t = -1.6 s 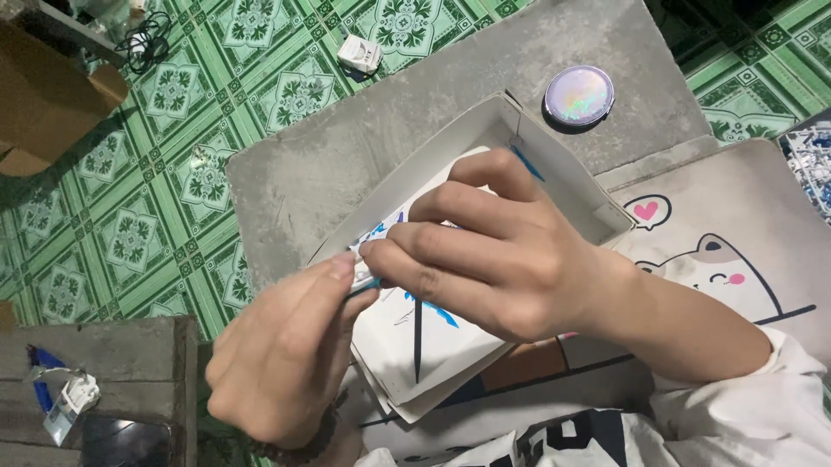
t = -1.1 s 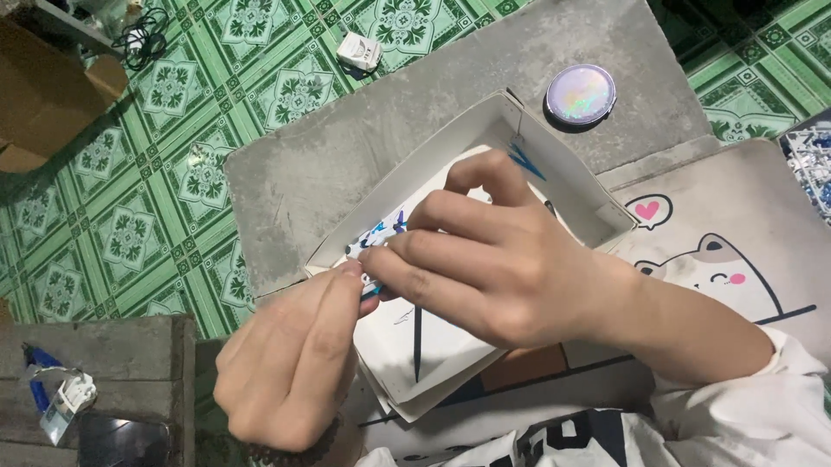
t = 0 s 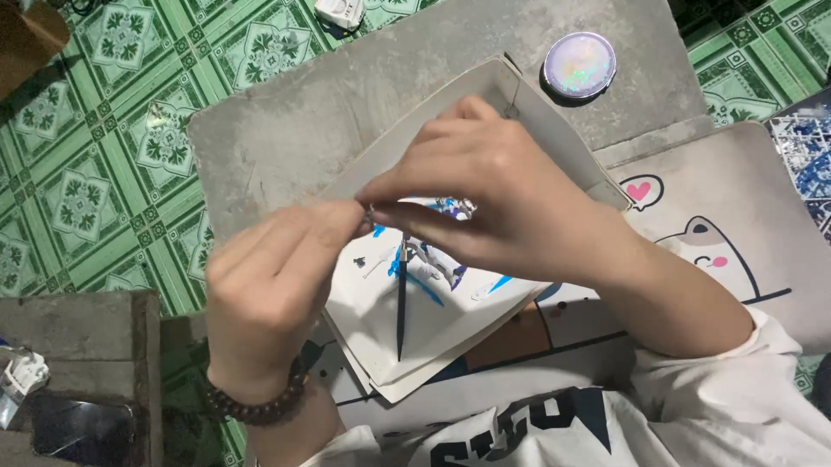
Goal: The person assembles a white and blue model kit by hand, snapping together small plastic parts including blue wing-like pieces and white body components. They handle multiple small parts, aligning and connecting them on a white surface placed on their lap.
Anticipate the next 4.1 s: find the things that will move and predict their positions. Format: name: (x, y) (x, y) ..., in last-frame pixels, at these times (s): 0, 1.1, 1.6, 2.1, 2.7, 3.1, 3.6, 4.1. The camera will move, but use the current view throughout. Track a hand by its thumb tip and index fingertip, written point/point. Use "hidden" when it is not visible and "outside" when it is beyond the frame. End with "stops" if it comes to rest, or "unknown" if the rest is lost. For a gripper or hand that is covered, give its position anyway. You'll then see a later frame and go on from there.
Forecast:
blue and white wing assembly: (369, 215) (372, 242) (363, 243) stops
long blue blade piece: (423, 287) (423, 287) (423, 287) (423, 287) (394, 287) (383, 260) (379, 230) (380, 192)
white connector piece: (378, 266) (378, 266) (378, 266) hidden hidden hidden hidden (259, 277)
left hand: (353, 229)/(355, 206) (339, 241)/(338, 228) (339, 236)/(350, 226) (388, 277)/(390, 266) (376, 296)/(380, 297) (373, 298)/(359, 280) (370, 288)/(363, 282) (256, 276)/(252, 217)

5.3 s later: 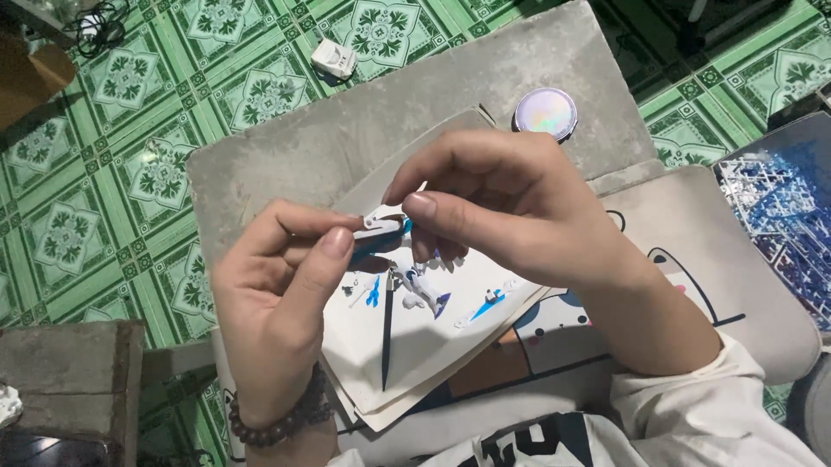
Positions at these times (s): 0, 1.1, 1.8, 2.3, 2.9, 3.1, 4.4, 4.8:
white connector piece: (378, 223) (372, 223) (371, 225) (366, 237) (370, 242) (373, 246) (364, 245) (367, 220)
left hand: (340, 243)/(347, 225) (354, 253)/(333, 229) (361, 251)/(327, 230) (364, 263)/(333, 252) (372, 274)/(352, 265) (375, 279)/(354, 268) (370, 255)/(344, 231) (364, 234)/(358, 220)
right hand: (418, 209)/(400, 203) (411, 222)/(398, 215) (399, 236)/(380, 200) (395, 227)/(369, 215) (388, 238)/(373, 224) (388, 244)/(373, 229) (392, 232)/(372, 224) (376, 232)/(373, 218)

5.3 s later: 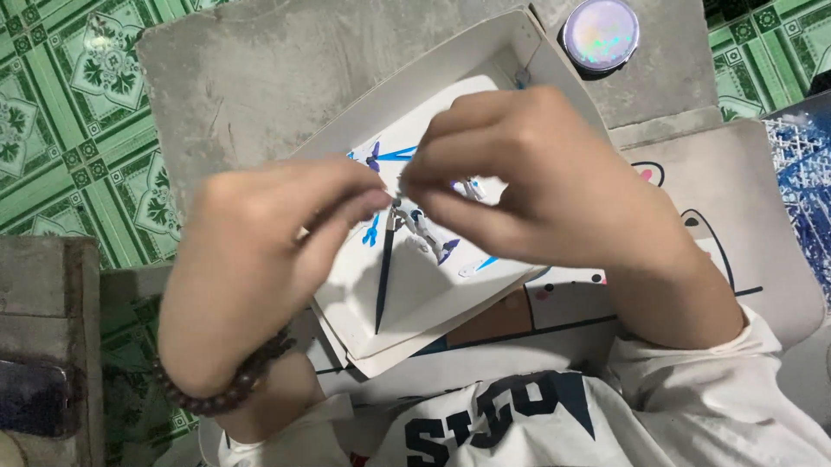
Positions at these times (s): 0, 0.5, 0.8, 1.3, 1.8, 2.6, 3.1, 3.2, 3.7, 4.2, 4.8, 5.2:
long blue blade piece: (396, 197) (328, 165) (232, 194) (172, 191) (260, 194) (267, 182) (242, 183) (235, 177) (244, 189) (287, 192) (346, 176) (349, 173)
white connector piece: (366, 157) (341, 159) (251, 183) (168, 175) (256, 177) (272, 172) (244, 170) (228, 165) (240, 175) (282, 178) (347, 171) (351, 166)
small blue forked piece: (367, 199) (367, 199) (362, 194) (350, 182) (334, 164) (330, 167) (328, 169) (327, 169) (359, 165) (397, 160) (384, 164) (380, 170)
small blue forked piece: (371, 231) (371, 231) (371, 231) (371, 231) (371, 231) hidden hidden hidden hidden (395, 171) (385, 176) (383, 181)
left hand: (382, 205)/(391, 186) (319, 148)/(313, 130) (198, 155)/(205, 113) (222, 196)/(161, 124) (287, 211)/(254, 99) (317, 200)/(248, 101) (293, 200)/(222, 120) (263, 192)/(216, 131) (253, 197)/(240, 142) (299, 212)/(282, 157) (359, 201)/(352, 148) (362, 194)/(351, 144)
right hand: (429, 198)/(416, 197) (378, 185)/(371, 189) (392, 205)/(392, 201) (384, 187)/(382, 183) (364, 171)/(348, 165) (384, 220)/(382, 218) (348, 215)/(332, 191) (342, 204)/(327, 170) (511, 363)/(495, 355) (405, 199)/(390, 159) (391, 200)/(374, 135) (399, 203)/(374, 169)

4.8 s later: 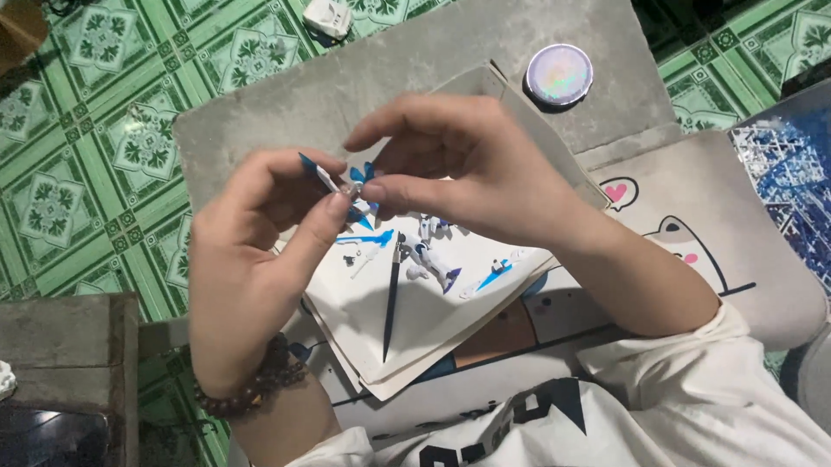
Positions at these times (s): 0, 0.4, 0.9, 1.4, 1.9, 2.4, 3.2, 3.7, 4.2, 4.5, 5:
long blue blade piece: (336, 189) (338, 187) (335, 186) (333, 182) (338, 176) (344, 176) (289, 167) (322, 160) stops
white connector piece: (336, 185) (339, 181) (337, 179) (336, 177) (340, 171) (345, 173) (307, 165) (339, 159) stops
small blue forked piece: (364, 174) (361, 179) (364, 177) (363, 172) (367, 163) (373, 161) (370, 161) (375, 146) (368, 144) (367, 143) (363, 151)
small blue forked piece: (360, 178) (359, 183) (363, 180) (364, 176) (370, 167) (374, 165) (372, 167) (383, 152) (374, 148) (374, 147) (367, 153)
left hand: (348, 210)/(339, 167) (351, 204)/(338, 163) (350, 202)/(332, 164) (348, 196)/(327, 163) (354, 189)/(327, 159) (347, 184)/(335, 158) (324, 174)/(310, 155) (331, 179)/(300, 147) (339, 173)/(329, 146) (340, 174)/(329, 144) (340, 170)/(329, 156)
right hand: (373, 204)/(354, 153) (381, 206)/(357, 180) (382, 204)/(361, 176) (380, 193)/(362, 181) (370, 184)/(366, 173) (375, 184)/(370, 173) (385, 178)/(368, 165) (395, 159)/(382, 151) (387, 158)/(376, 148) (387, 158)/(372, 147) (379, 174)/(365, 159)

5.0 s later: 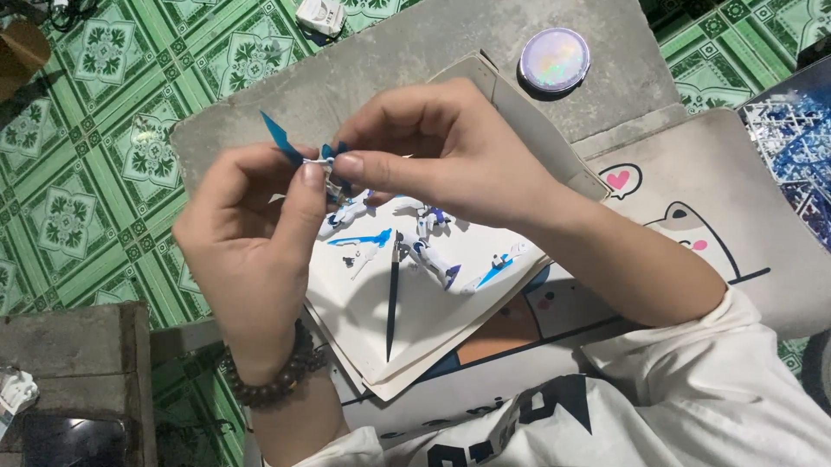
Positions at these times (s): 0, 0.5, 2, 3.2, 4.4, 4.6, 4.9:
long blue blade piece: (300, 161) (311, 170) (289, 171) (279, 185) (324, 184) (332, 178) (322, 172)
white connector piece: (316, 162) (325, 172) (310, 169) (299, 176) (348, 180) (350, 178) (341, 173)
small blue forked piece: (334, 152) (339, 158) (325, 159) (322, 172) (360, 168) (365, 160) (360, 158)
small blue forked piece: (330, 156) hidden (327, 163) (320, 177) (352, 174) (359, 166) (353, 163)
left hand: (316, 172)/(303, 159) (337, 177)/(323, 166) (324, 178)/(312, 155) (297, 188)/(298, 163) (350, 192)/(345, 171) (349, 188)/(338, 173) (355, 187)/(339, 167)
right hand: (351, 174)/(338, 160) (352, 171)/(347, 164) (344, 181)/(327, 157) (356, 208)/(355, 211) (380, 200)/(396, 192) (386, 188)/(391, 183) (388, 190)/(374, 182)

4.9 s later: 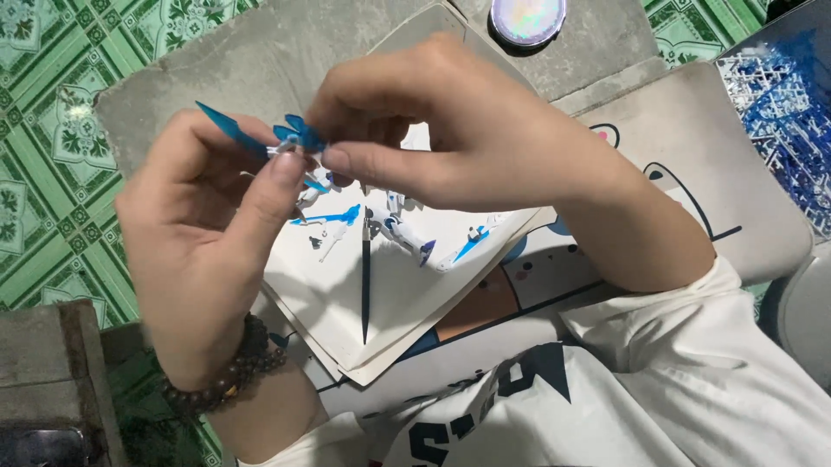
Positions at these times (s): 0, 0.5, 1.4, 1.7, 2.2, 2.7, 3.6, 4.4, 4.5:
long blue blade piece: (261, 149) (263, 150) (262, 148) (259, 151) (267, 152) (276, 149) (248, 150) (234, 136) (250, 144)
white connector piece: (284, 149) (289, 144) (288, 138) (284, 141) (292, 143) (302, 137) (273, 138) (248, 126) (264, 140)
small blue forked piece: (300, 130) (303, 126) (296, 120) (297, 127) (303, 129) (308, 121) (310, 116) (308, 86) (310, 92)
small blue forked piece: (292, 136) (293, 134) (287, 130) (289, 135) (293, 137) (299, 131) (309, 129) (305, 91) (307, 97)
left hand: (302, 165)/(281, 143) (294, 156)/(274, 135) (292, 155)/(272, 132) (286, 156)/(268, 138) (297, 158)/(277, 134) (304, 152)/(287, 134) (280, 147)/(238, 134) (247, 200)/(232, 148) (261, 177)/(234, 150)
right hand: (336, 166)/(319, 157) (335, 160)/(328, 144) (319, 152)/(321, 145) (335, 134)/(318, 151) (339, 157)/(318, 153) (326, 153)/(332, 144) (341, 136)/(308, 103) (330, 124)/(297, 72) (325, 133)/(303, 74)

